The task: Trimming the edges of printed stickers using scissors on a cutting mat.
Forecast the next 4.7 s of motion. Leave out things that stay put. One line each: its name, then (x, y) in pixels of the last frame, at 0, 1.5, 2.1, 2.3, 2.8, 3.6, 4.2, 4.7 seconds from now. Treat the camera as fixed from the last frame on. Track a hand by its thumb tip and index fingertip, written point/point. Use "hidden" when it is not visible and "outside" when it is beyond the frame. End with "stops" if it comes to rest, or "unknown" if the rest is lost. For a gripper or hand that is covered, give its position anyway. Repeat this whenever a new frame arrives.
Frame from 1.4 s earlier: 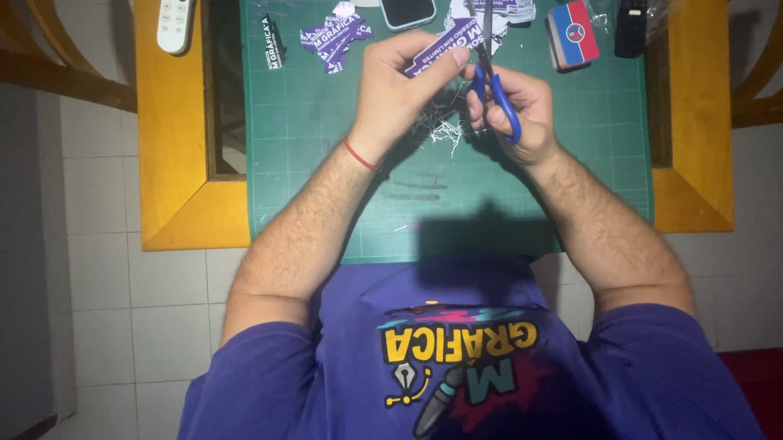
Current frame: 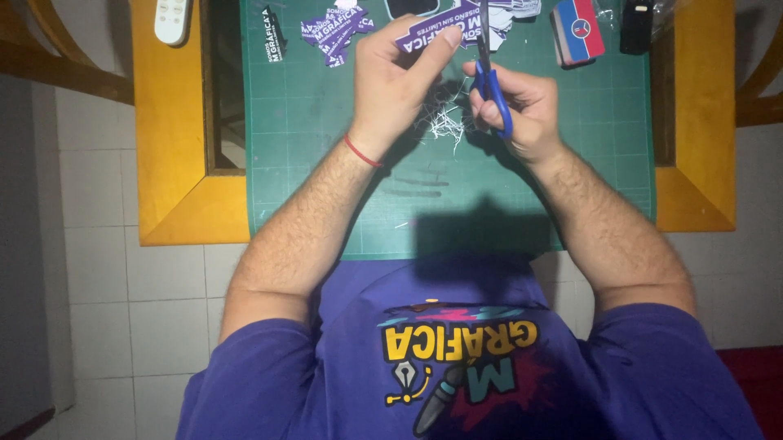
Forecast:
blue-handled scissors: (485, 64) (496, 62) (535, 36) (495, 55) (462, 75) stops
purple printed sticker: (440, 28) (427, 16) (465, 54) (435, 27) (402, 4) (405, 9) stops
left hand: (456, 32)/(455, 47) (439, 28)/(430, 32) (488, 71)/(475, 78) (462, 41)/(461, 40) (428, 17)/(408, 50) stops
right hand: (480, 107)/(469, 68) (477, 110)/(471, 67) (493, 71)/(508, 32) (480, 99)/(474, 55) (460, 120)/(452, 81) stops

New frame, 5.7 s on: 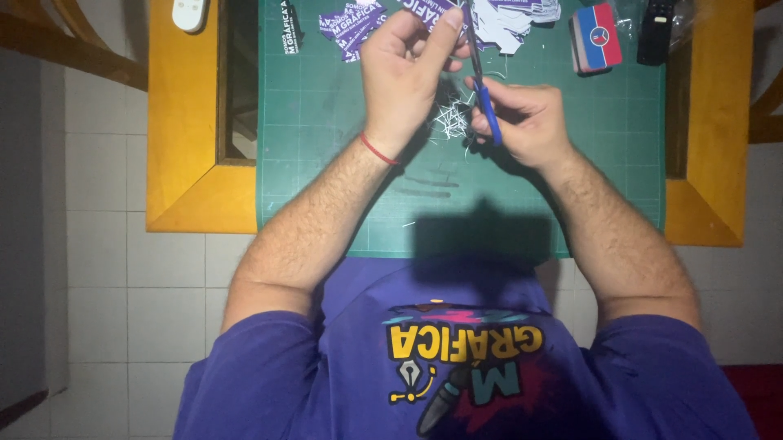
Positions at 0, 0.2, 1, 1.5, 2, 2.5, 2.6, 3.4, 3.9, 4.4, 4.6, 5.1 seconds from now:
blue-handled scissors: (478, 75) (481, 74) (479, 118) (488, 73) (479, 78) (477, 77) (477, 77) (477, 77) (477, 79) (523, 67) (522, 71) (506, 90)
purple printed sticker: (432, 10) (433, 11) (431, 6) (429, 2) (431, 3) (432, 4) (432, 4) (432, 7) (433, 9) (466, 16) (526, 39) (527, 45)
left hand: (455, 17)/(440, 47) (457, 18)/(430, 50) (442, 12)/(440, 6) (435, 9)/(440, 14) (434, 8)/(442, 15) (436, 8)/(442, 15) (437, 9)/(443, 16) (438, 9)/(445, 14) (438, 9)/(445, 13) (469, 27)/(474, 23) (509, 74)/(510, 75) (517, 84)/(526, 85)
right hand: (469, 121)/(472, 83) (471, 119)/(476, 81) (493, 150)/(478, 126) (488, 122)/(485, 78) (481, 128)/(479, 86) (476, 126)/(475, 86) (475, 126)/(475, 85) (473, 124)/(474, 87) (475, 125)/(477, 90) (517, 118)/(503, 88) (524, 115)/(502, 107) (512, 131)/(486, 109)

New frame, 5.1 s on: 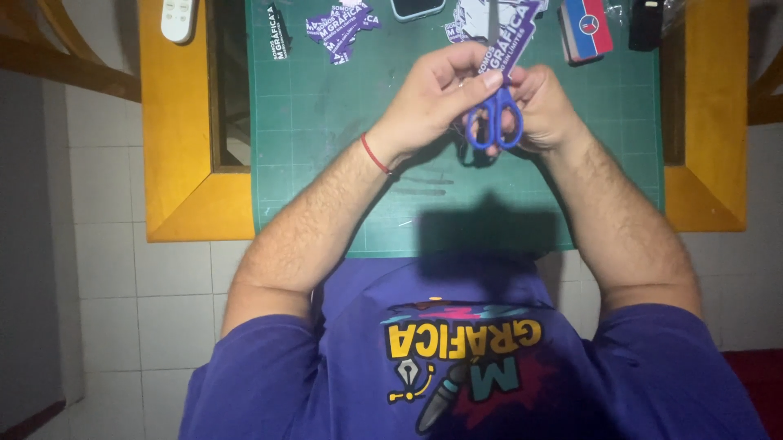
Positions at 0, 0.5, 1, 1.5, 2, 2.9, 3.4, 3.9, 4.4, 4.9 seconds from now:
blue-handled scissors: (494, 86) (470, 106) (475, 72) (533, 59) (487, 76) (505, 73) (488, 80) (505, 70) (573, 26) (569, 13)
purple printed sticker: (510, 40) (506, 39) (495, 23) (449, 11) (454, 6) (433, 6) (462, 10) (459, 10) (499, 46) (498, 78)
left hand: (502, 80)/(512, 80) (477, 63)/(481, 56) (468, 56)/(471, 50) (440, 37)/(433, 52) (451, 30)/(443, 22) (430, 22)/(411, 13) (462, 32)/(463, 30) (462, 34)/(464, 35) (475, 79)/(494, 73) (471, 110)/(484, 90)
right hand: (502, 127)/(476, 106) (480, 90)/(485, 79) (473, 126)/(471, 89) (491, 109)/(491, 65) (483, 134)/(458, 90) (505, 129)/(471, 88) (501, 135)/(462, 100) (523, 126)/(478, 93) (525, 75)/(535, 32) (517, 55)/(540, 16)

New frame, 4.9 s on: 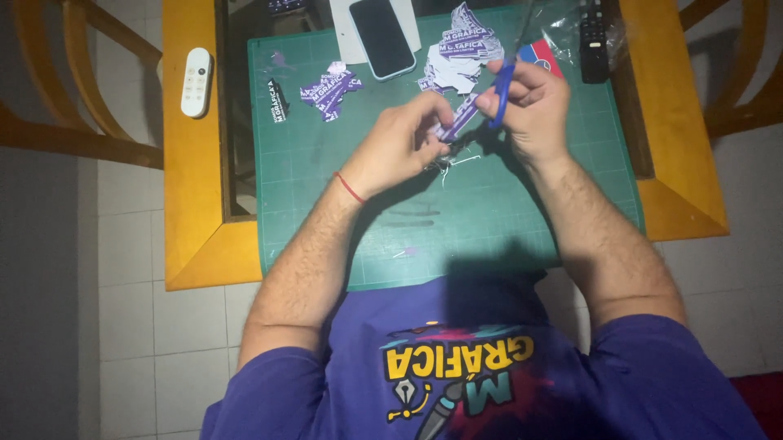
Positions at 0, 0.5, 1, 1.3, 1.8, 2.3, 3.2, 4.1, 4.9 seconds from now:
blue-handled scissors: (511, 61) (543, 43) (547, 48) (542, 52) (484, 87) (507, 71) (437, 121) stops
purple printed sticker: (459, 119) (473, 98) (477, 97) (471, 102) (423, 58) (449, 75) (387, 45) (385, 56) (387, 61)
left hand: (441, 147)/(447, 130) (412, 137)/(444, 122) (435, 138)/(457, 94) (461, 128)/(458, 128) (404, 81)/(428, 79) (428, 94)/(432, 95) (379, 68)/(384, 72) (381, 72)/(390, 78) (381, 75)/(390, 79)
right hand: (475, 98)/(489, 66) (496, 82)/(512, 53) (505, 81)/(522, 55) (498, 85)/(514, 59) (472, 125)/(466, 93) (472, 104)/(483, 77) (442, 160)/(432, 123) stops

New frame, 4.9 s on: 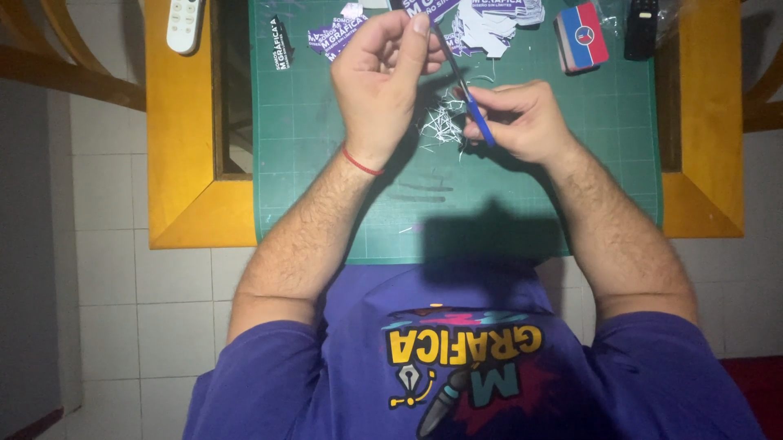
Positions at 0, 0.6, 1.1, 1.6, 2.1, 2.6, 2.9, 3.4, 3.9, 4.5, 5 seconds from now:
blue-handled scissors: (465, 89) (469, 90) (470, 76) (471, 82) (473, 79) (473, 77) (472, 75) (475, 76) (475, 74) (468, 79) (467, 80)
purple printed sticker: (428, 7) (437, 5) (469, 10) (479, 14) (459, 17) (455, 22) (454, 22) (455, 24) (454, 19) (441, 26) (439, 29)
left hand: (421, 25)/(428, 31) (427, 23)/(432, 32) (448, 37)/(449, 47) (453, 43)/(428, 2) (452, 42)/(438, 13) (455, 42)/(451, 43) (454, 40)/(450, 46) (456, 42)/(452, 49) (455, 40)/(452, 50) (435, 25)/(432, 26) (435, 29)/(433, 24)
right hand: (464, 132)/(463, 94) (464, 129)/(462, 86) (469, 132)/(462, 82) (468, 131)/(461, 84) (475, 132)/(460, 85) (475, 128)/(459, 85) (471, 127)/(461, 83) (468, 121)/(463, 80) (465, 119)/(464, 78) (462, 125)/(462, 85) (461, 127)/(461, 87)

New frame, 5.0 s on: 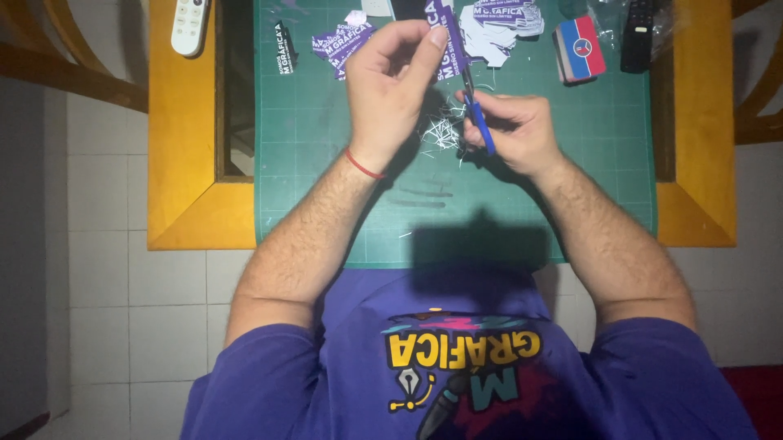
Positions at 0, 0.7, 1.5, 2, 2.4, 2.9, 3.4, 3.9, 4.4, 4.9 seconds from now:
blue-handled scissors: (469, 88) (476, 87) (478, 88) (488, 86) (489, 85) (490, 83) (487, 84) stops
purple printed sticker: (444, 38) (462, 51) (463, 53) (474, 63) (473, 67) (470, 60) (463, 54) (443, 56) (441, 56) (447, 61)
left hand: (440, 38)/(438, 33) (459, 52)/(458, 59) (460, 53)/(459, 60) (472, 63)/(472, 71) (473, 66)/(472, 72) (467, 59)/(465, 61) (460, 53)/(460, 55) (455, 48)/(453, 47) (455, 47)/(453, 43) (463, 55)/(459, 52)
right hand: (463, 133)/(463, 95) (465, 131)/(461, 112) (463, 128)/(464, 89) (477, 125)/(467, 114) (484, 128)/(472, 89) (484, 128)/(473, 86) (482, 127)/(471, 88) (479, 131)/(469, 93) (478, 131)/(469, 92) (489, 135)/(468, 91)

